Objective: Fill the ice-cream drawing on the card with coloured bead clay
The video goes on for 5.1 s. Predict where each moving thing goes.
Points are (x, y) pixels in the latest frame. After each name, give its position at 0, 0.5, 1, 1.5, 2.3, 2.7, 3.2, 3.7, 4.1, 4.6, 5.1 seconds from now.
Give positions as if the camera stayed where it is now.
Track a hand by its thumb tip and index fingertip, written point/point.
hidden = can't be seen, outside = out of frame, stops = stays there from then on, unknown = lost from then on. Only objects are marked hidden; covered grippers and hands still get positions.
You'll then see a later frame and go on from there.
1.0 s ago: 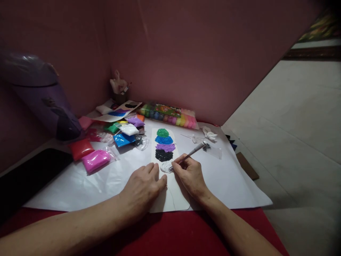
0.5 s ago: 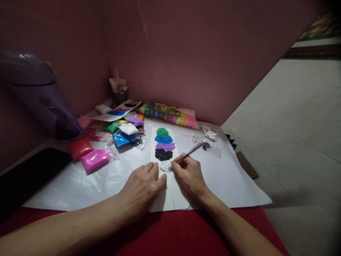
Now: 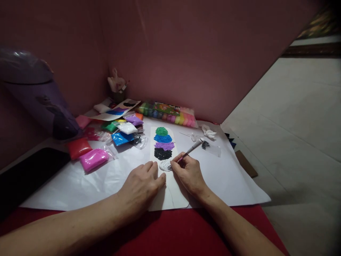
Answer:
left hand: (157, 180)/(163, 177) (159, 179)/(162, 177) (159, 179)/(162, 178) (159, 179)/(162, 177) (159, 179)/(162, 177) (159, 180)/(162, 177) (159, 179)/(161, 178) (160, 178)/(163, 176) (159, 173)/(164, 170) (157, 164)/(162, 159) (156, 164)/(160, 158)

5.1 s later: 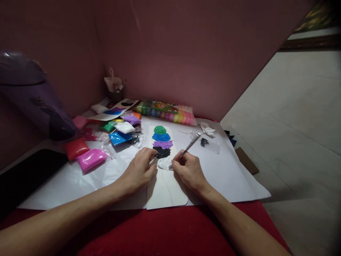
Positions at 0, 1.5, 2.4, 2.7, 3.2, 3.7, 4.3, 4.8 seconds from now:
metal fork: (185, 151) (140, 145) (148, 147) (147, 147) (139, 144) (148, 147) (145, 145) (149, 148)
left hand: (154, 163)/(158, 156) (156, 149)/(156, 157) (153, 156)/(157, 157) (149, 155)/(155, 155) (149, 149)/(153, 149) (154, 154)/(158, 154) (148, 149)/(154, 148) (157, 153)/(160, 154)
right hand: (175, 161)/(175, 164) (172, 154)/(170, 156) (172, 156)/(170, 159) stops

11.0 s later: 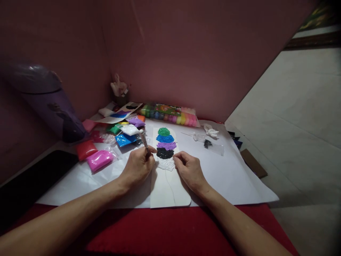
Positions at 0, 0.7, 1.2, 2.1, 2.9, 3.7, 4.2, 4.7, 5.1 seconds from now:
left hand: (150, 155)/(157, 152) (154, 151)/(158, 151) (153, 149)/(156, 147) (157, 152)/(160, 153) (154, 151)/(158, 152) (151, 150)/(155, 149) stops

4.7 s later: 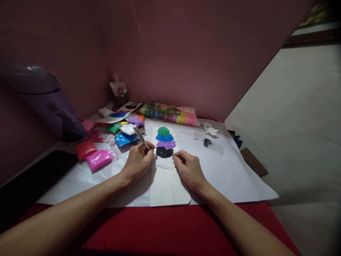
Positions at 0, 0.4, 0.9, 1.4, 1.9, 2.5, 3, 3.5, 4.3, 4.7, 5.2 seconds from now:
left hand: (151, 150)/(155, 150) (151, 149)/(154, 149) (151, 149)/(154, 148) (151, 149)/(155, 149) (151, 149)/(154, 149) (151, 150)/(154, 150) (152, 150)/(154, 150) (154, 152)/(156, 152) (156, 155)/(158, 155) stops

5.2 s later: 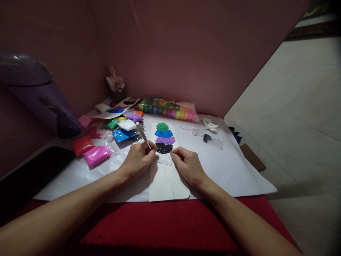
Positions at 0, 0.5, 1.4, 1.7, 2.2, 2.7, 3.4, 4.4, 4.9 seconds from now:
metal fork: (147, 142) (147, 142) (146, 142) (147, 143) (149, 144) (148, 142) (144, 141) (196, 141) (189, 147)
left hand: (154, 151)/(157, 151) (154, 151)/(157, 151) (154, 150)/(157, 150) (155, 150)/(157, 150) (157, 151)/(160, 151) (153, 150)/(157, 150) (147, 148)/(152, 147) (175, 199)/(176, 200) (179, 192)/(182, 189)
right hand: (174, 154)/(170, 158) (174, 154)/(170, 158) (173, 154)/(170, 158) (173, 154)/(170, 158) (173, 154)/(170, 158) (174, 154)/(170, 158) (173, 155)/(170, 158) (179, 148)/(180, 152) (172, 153)/(174, 158)

